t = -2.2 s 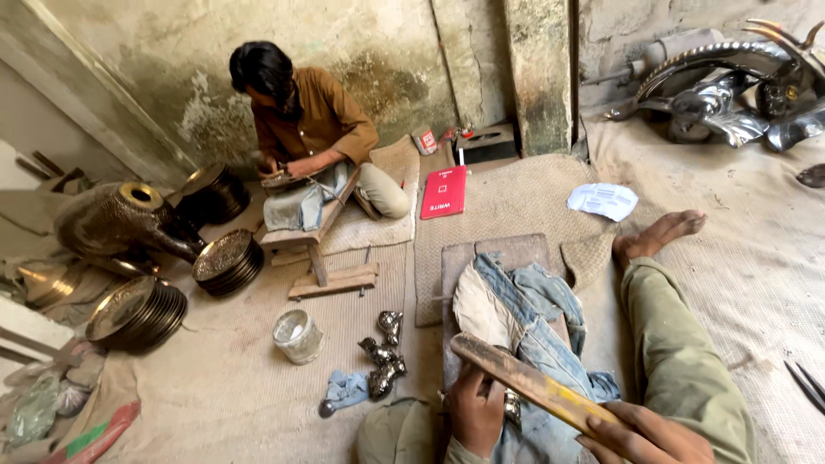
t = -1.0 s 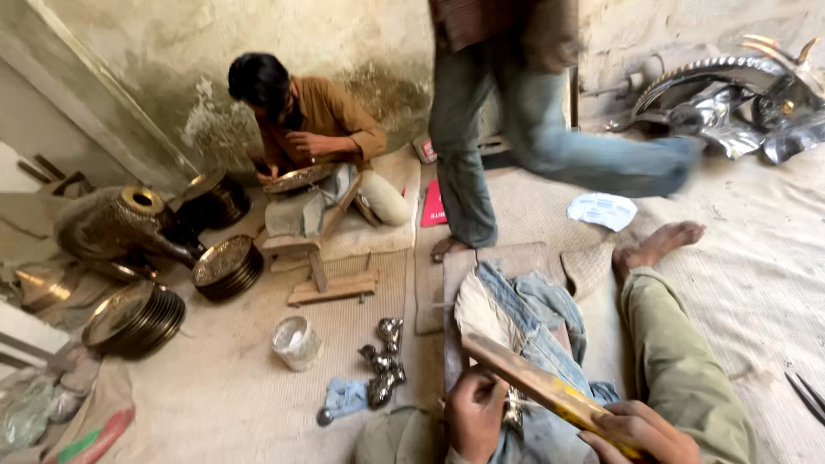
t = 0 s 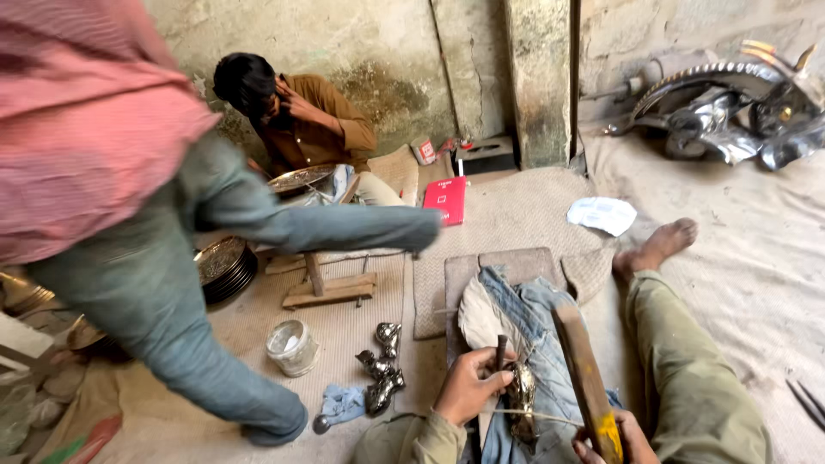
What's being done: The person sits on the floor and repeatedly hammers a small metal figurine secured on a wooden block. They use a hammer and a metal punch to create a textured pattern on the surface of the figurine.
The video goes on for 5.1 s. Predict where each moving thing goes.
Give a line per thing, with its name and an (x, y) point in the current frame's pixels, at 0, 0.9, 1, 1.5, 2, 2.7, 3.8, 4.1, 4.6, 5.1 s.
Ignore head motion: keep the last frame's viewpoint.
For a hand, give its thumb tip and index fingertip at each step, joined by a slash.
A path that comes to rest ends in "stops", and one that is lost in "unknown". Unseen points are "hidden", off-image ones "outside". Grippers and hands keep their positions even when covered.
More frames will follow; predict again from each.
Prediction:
wooden mallet stick with yellow paint: (586, 380) (577, 278) (571, 281) (554, 310) (568, 300) (572, 308) (575, 313) (578, 307) (572, 322) (567, 329)
dark metal punch: (500, 357) (518, 328) (519, 329) (522, 331) (523, 334) (519, 334) (517, 341) (517, 341) (513, 343) (511, 346)
left hand: (513, 377)/(515, 356) (526, 353)/(530, 322) (526, 355)/(530, 324) (527, 357)/(535, 333) (526, 360)/(532, 335) (523, 363)/(528, 338) (523, 368)/(526, 346) (520, 370)/(525, 346) (519, 372)/(523, 347) (519, 373)/(522, 352)
right hand: (579, 440)/(591, 413) (576, 318)/(585, 307) (573, 320)/(582, 304) (584, 334)/(577, 308) (583, 332)/(586, 315) (591, 343)/(596, 320) (595, 339)/(593, 316) (605, 348)/(599, 322) (601, 346)/(597, 325) (608, 347)/(601, 326)

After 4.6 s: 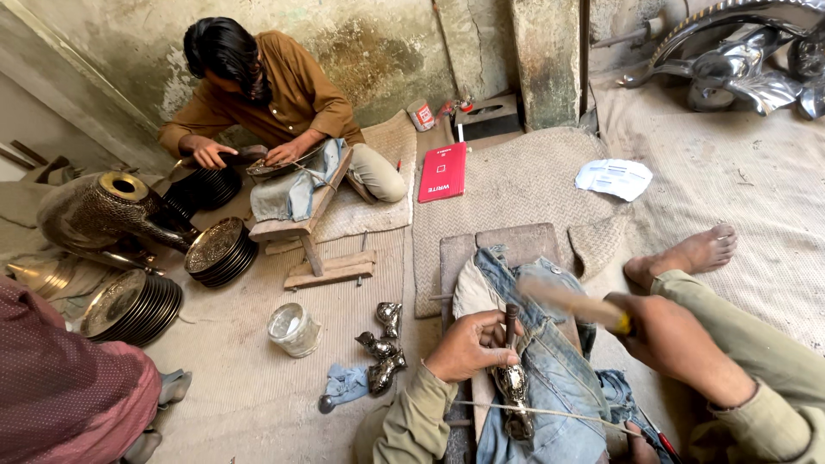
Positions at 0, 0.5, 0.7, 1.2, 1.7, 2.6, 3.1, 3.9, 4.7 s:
wooden mallet stick with yellow paint: (576, 304) (569, 314) (573, 310) (576, 312) (580, 301) (596, 304) (580, 347) (604, 360) (592, 370)
dark metal punch: (511, 330) (509, 333) (511, 332) (508, 339) (504, 344) (500, 349) (506, 360) (511, 371) (513, 373)
left hand: (517, 361)/(521, 334) (516, 362)/(520, 339) (516, 364)/(523, 336) (512, 368)/(520, 339) (512, 370)/(514, 347) (514, 373)/(511, 355) (516, 381)/(515, 363) (515, 390)/(520, 366) (516, 393)/(519, 367)
right hand: (607, 330)/(603, 307) (614, 332)/(607, 310) (615, 330)/(606, 306) (618, 334)/(610, 310) (615, 335)/(611, 314) (623, 353)/(613, 315) (638, 379)/(631, 349) (643, 391)/(645, 369) (650, 409)/(647, 376)

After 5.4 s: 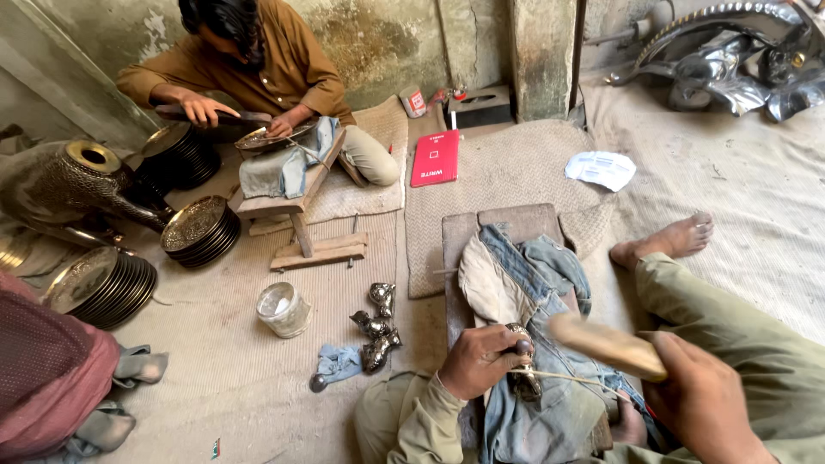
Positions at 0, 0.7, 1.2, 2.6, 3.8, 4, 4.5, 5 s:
wooden mallet stick with yellow paint: (608, 347) (600, 359) (625, 358) (610, 353) (583, 335) (583, 334) (603, 330) (576, 327)
dark metal punch: (521, 349) (518, 354) (520, 347) (505, 325) (525, 341) stops
left hand: (528, 362)/(527, 343) (528, 366)/(523, 346) (527, 362)/(523, 346) (522, 338)/(512, 321) (542, 353)/(527, 335) (542, 352)/(531, 334) (540, 352)/(537, 324) (542, 352)/(537, 329)
right hand: (647, 373)/(642, 343) (643, 377)/(639, 347) (651, 383)/(650, 347) (595, 407)/(605, 371) (627, 366)/(627, 329) (631, 365)/(632, 331) (628, 360)/(627, 333) (630, 360)/(634, 328)

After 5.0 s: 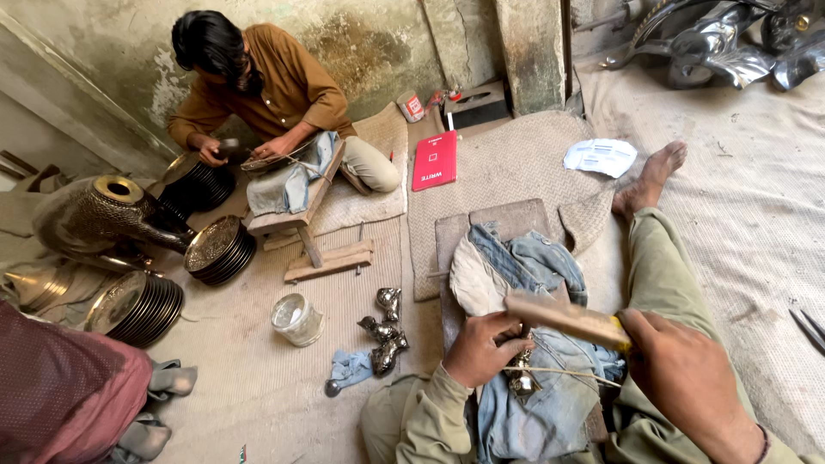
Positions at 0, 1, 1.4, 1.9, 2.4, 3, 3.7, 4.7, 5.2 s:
wooden mallet stick with yellow paint: (570, 321) (588, 314) (575, 314) (593, 318) (594, 334) (602, 295) (563, 287) (585, 252) (577, 267)
dark metal punch: (523, 334) (523, 333) (523, 328) (525, 333) (481, 322) (519, 305) (527, 306) stops
left hand: (536, 348)/(531, 324) (532, 347)/(531, 325) (530, 345)/(533, 325) (532, 349)/(530, 327) (504, 327)/(497, 318) (534, 327)/(526, 301) (536, 327)/(532, 297) stops
right hand: (625, 352)/(627, 319) (628, 345)/(628, 314) (634, 341)/(632, 319) (624, 348)/(622, 329) (644, 359)/(645, 328) (599, 328)/(612, 320) (609, 307)/(595, 278) stops

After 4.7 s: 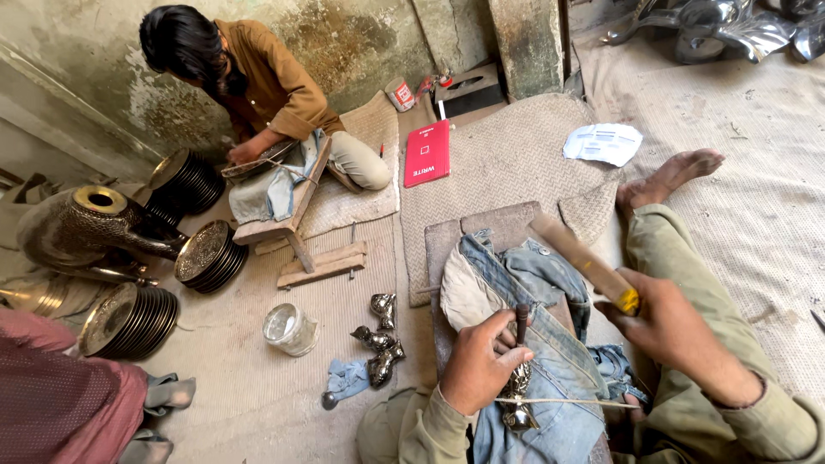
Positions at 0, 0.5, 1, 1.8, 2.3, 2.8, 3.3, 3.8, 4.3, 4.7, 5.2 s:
wooden mallet stick with yellow paint: (585, 263) (577, 281) (563, 306) (567, 307) (586, 309) (580, 311) (588, 300) (567, 317) (580, 315) (576, 319) (584, 290)
dark metal punch: (521, 327) (521, 329) (523, 334) (524, 332) (507, 330) (513, 342) (518, 343) (521, 341) (524, 342) (522, 345) (516, 337)
left hand: (530, 355)/(527, 321) (531, 354)/(529, 321) (533, 356)/(527, 320) (532, 352)/(526, 321) (518, 353)/(515, 327) (523, 367)/(523, 330) (528, 369)/(528, 336) stops
right hand: (604, 317)/(600, 293) (608, 323)/(597, 297) (618, 326)/(604, 295) (624, 335)/(615, 301) (631, 341)/(622, 306) (644, 336)/(622, 300) (644, 339)/(623, 299) (641, 344)/(619, 310) (631, 339)/(613, 305) (633, 332)/(616, 303) (634, 335)/(615, 297)

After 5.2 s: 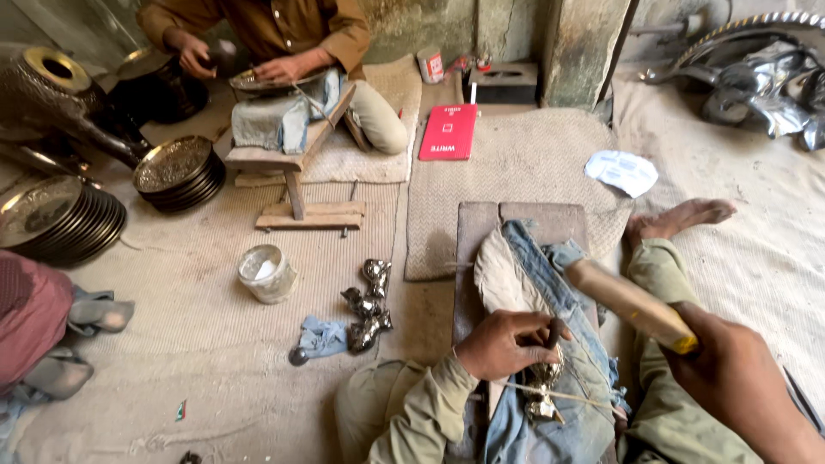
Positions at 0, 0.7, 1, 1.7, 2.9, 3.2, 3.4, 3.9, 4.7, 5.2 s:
wooden mallet stick with yellow paint: (632, 305) (602, 328) (607, 335) (605, 329) hidden hidden hidden (709, 354) (645, 308) (627, 310)
dark metal punch: (554, 335) (553, 340) (552, 346) (544, 337) (448, 304) (477, 297) (506, 308) (565, 310) (583, 323) (584, 318)
left hand: (559, 363)/(570, 335) (557, 362)/(566, 334) (558, 366)/(563, 337) (557, 364)/(561, 339) (466, 311)/(455, 290) (496, 313)/(484, 288) (525, 324)/(516, 300) (573, 339)/(569, 314) (584, 346)/(584, 314) (587, 344)/(583, 314)
right hand: (675, 358)/(663, 318) (671, 357)/(662, 326) (666, 360)/(655, 328) (675, 371)/(667, 330) outside unknown

